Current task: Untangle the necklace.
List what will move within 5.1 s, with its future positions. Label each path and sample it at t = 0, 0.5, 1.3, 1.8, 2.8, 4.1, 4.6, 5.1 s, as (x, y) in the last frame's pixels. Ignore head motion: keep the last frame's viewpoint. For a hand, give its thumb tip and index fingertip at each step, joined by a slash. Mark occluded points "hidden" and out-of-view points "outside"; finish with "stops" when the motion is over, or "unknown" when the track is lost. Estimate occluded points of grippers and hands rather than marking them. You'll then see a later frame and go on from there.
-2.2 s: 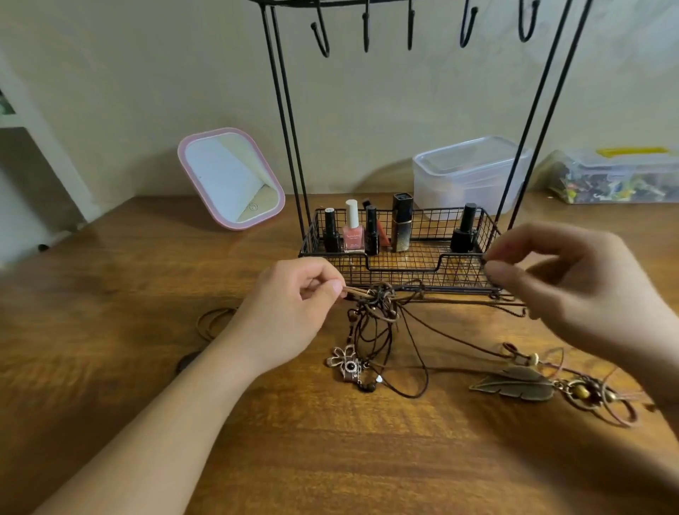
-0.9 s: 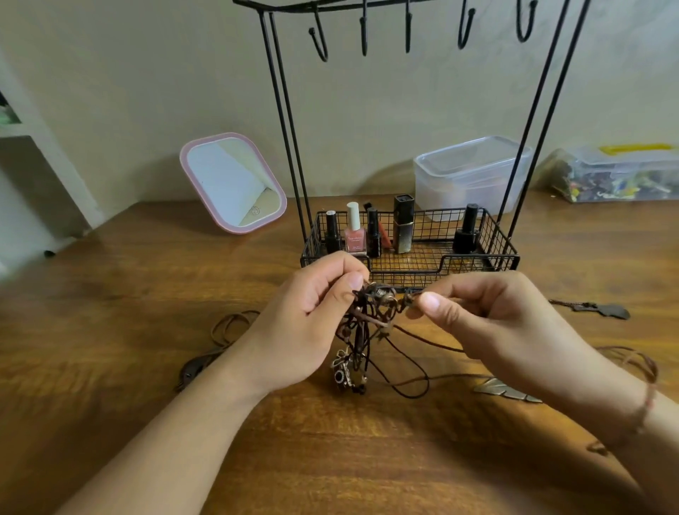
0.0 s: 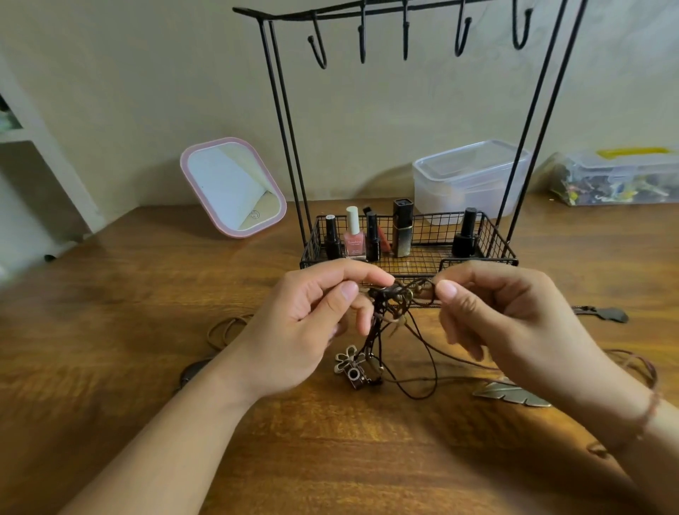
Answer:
tangled cord necklaces with metal pendants: (384, 321) (390, 340) (357, 312) (358, 312) (393, 347) (374, 347) (413, 342) (406, 339)
left hand: (357, 283)/(391, 279) (394, 320)/(392, 308) (340, 259)/(350, 282) (341, 260)/(347, 282) (368, 282)/(388, 299) (354, 271)/(367, 284) (371, 299)/(377, 298) (365, 296)/(374, 311)
right hand: (440, 287)/(428, 309) (437, 290)/(421, 308) (437, 292)/(406, 305) (431, 303)/(430, 314) (390, 322)/(379, 317) (379, 328)/(377, 321) (412, 298)/(412, 301) (430, 292)/(419, 298)

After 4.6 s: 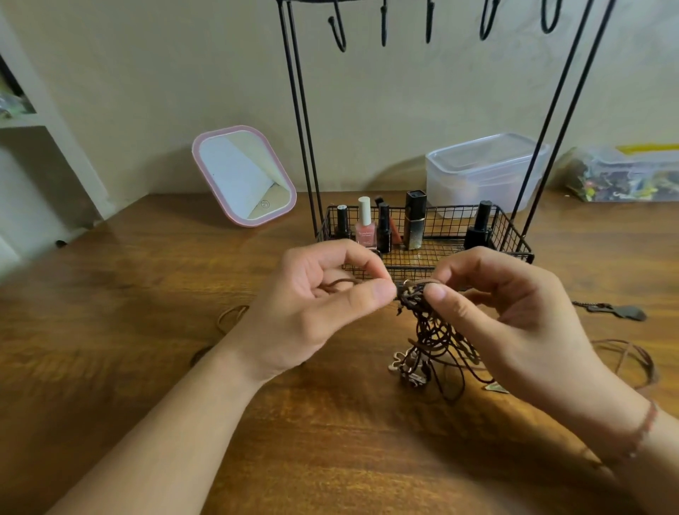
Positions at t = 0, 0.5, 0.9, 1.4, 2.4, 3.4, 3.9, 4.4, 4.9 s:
tangled cord necklaces with metal pendants: (429, 331) (421, 328) (424, 306) (432, 302) (375, 377) hidden hidden hidden (373, 367)
left hand: (388, 286)/(392, 286) (380, 285)/(389, 300) (353, 255)/(358, 275) (353, 254)/(357, 273) (330, 287)/(322, 294) unknown
right hand: (429, 287)/(428, 290) (448, 281)/(437, 287) (482, 254)/(467, 268) (478, 237)/(480, 285) (443, 397)/(447, 366) unknown

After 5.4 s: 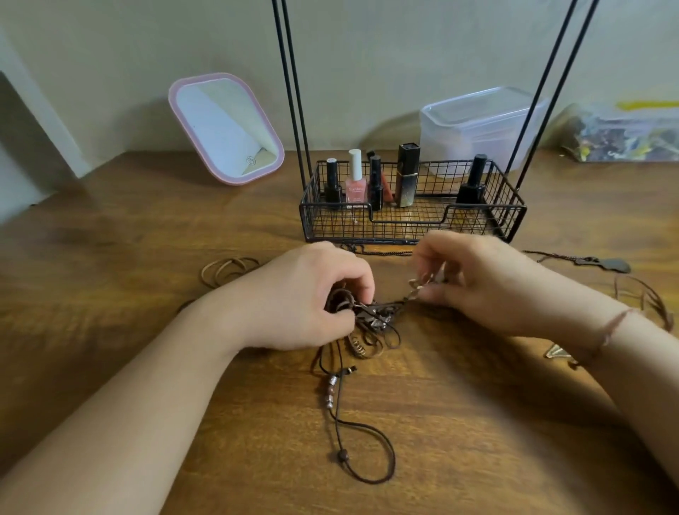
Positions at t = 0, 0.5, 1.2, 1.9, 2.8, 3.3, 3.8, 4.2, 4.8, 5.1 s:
tangled cord necklaces with metal pendants: (366, 322) (363, 311) (384, 323) (364, 302) (368, 317) (375, 315) (373, 305) (384, 296) (371, 302) (375, 299)
left hand: (359, 312)/(376, 306) (333, 300)/(348, 300) (406, 295)/(411, 283) (373, 263)/(391, 244) (366, 304)/(365, 317) (401, 317)/(383, 308) (396, 321)/(393, 302) (397, 308)/(411, 277) (368, 281)/(388, 265) (382, 292)/(397, 273)
right hand: (414, 292)/(414, 279) (476, 216)/(462, 210) (516, 179)/(504, 168) (423, 264)/(418, 267) (417, 310)/(421, 302) (431, 274)/(409, 277) (418, 250)/(420, 254) (514, 181)/(520, 186) (478, 241)/(510, 280) (438, 259)/(444, 264)

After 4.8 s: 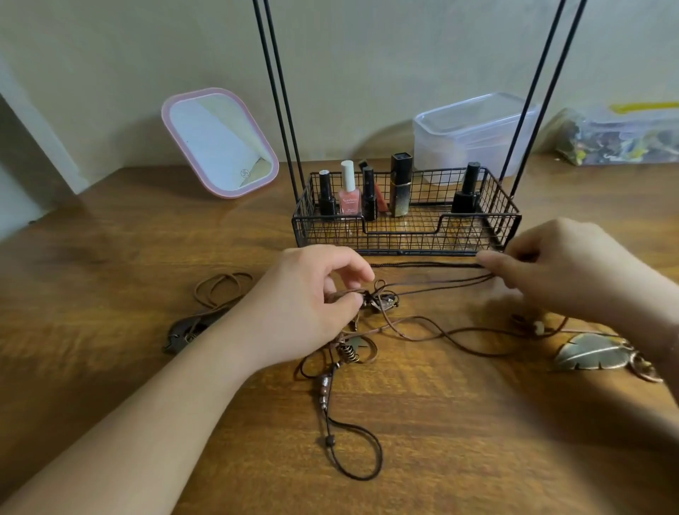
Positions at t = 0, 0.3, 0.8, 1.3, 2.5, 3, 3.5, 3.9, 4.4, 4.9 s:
tangled cord necklaces with metal pendants: (366, 316) (369, 313) (366, 308) (352, 300) (346, 307) (344, 305) (352, 299) (354, 292) (359, 286) (364, 285)
left hand: (361, 295)/(381, 279) (376, 306)/(391, 286) (380, 289)/(390, 256) (355, 264)/(381, 243) (363, 275)/(376, 272) (356, 269)/(394, 257) (365, 273)/(406, 254) (351, 264)/(388, 256) (349, 261)/(382, 255) (361, 270)/(389, 263)
right hand: (474, 251)/(507, 291) (432, 271)/(438, 275) (383, 303)/(403, 274) (431, 250)/(430, 282) (483, 204)/(486, 223) (436, 270)/(412, 237) (368, 310)/(371, 290) (394, 281)/(379, 294) (421, 249)/(408, 277) (458, 231)/(444, 224)

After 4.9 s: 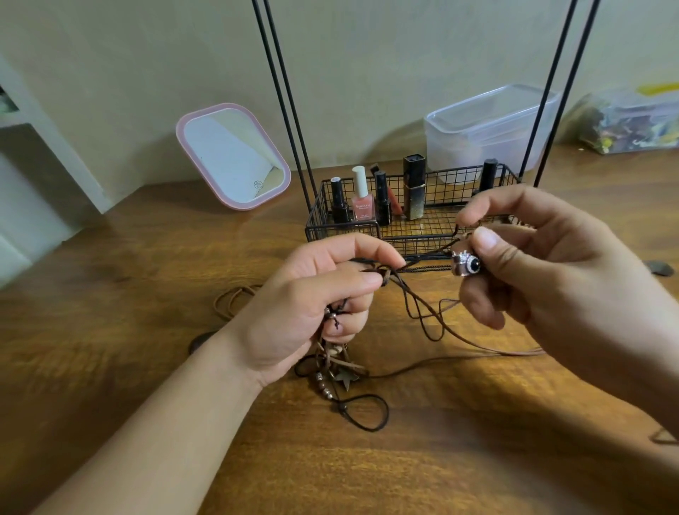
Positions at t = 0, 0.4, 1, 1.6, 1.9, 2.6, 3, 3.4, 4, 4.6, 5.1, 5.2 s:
tangled cord necklaces with metal pendants: (380, 295) (389, 301) (388, 304) (399, 300) (402, 290) (368, 293) (383, 301) (384, 305) (402, 311) (406, 298) (409, 293) (408, 290)
left hand: (376, 280)/(405, 272) (389, 278)/(400, 279) (389, 266)/(395, 266) (408, 311)/(410, 297) (384, 267)/(392, 277) (358, 236)/(371, 238) (383, 259)/(409, 261) (379, 279)/(417, 259) (399, 302)/(404, 283) (414, 301)/(415, 270) (408, 284)/(405, 277) (405, 282)/(400, 279)
right hand: (478, 236)/(461, 228) (410, 309)/(407, 287) (426, 292)/(410, 292) (442, 252)/(418, 257) (433, 262)/(419, 284) (428, 278)/(397, 251) (488, 213)/(473, 231) (467, 253)/(523, 262) (414, 316)/(410, 322) (428, 282)/(415, 309) (430, 280)/(423, 314) (427, 276)/(423, 311)

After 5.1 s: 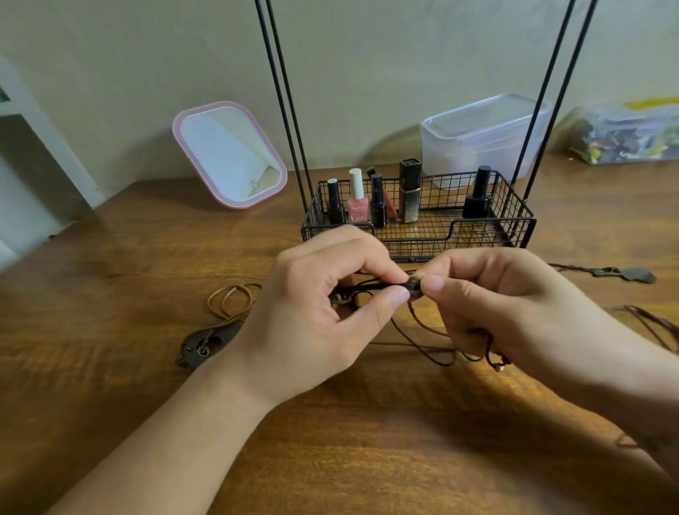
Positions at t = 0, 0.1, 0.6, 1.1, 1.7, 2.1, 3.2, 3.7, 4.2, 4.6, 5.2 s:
tangled cord necklaces with metal pendants: (403, 294) (402, 292) (387, 295) (379, 285) (390, 272) (403, 278) (377, 296) (406, 309) (394, 309) stops
left hand: (403, 285)/(399, 279) (400, 284)/(395, 281) (386, 275)/(397, 283) (366, 248)/(381, 248) (379, 261)/(392, 256) (393, 262)/(413, 263) (379, 241)/(378, 248) (413, 279)/(414, 275) (427, 313)/(430, 270) (357, 310)/(405, 264) (389, 306)/(410, 260)
right hand: (425, 282)/(417, 315) (422, 278)/(417, 312) (416, 282)/(412, 314) (404, 300)/(407, 323) (423, 273)/(404, 296) (421, 272)/(398, 295) (406, 310)/(434, 357) (423, 281)/(410, 273) (556, 197)/(535, 172) (548, 202)/(526, 197) (519, 197)/(545, 256)

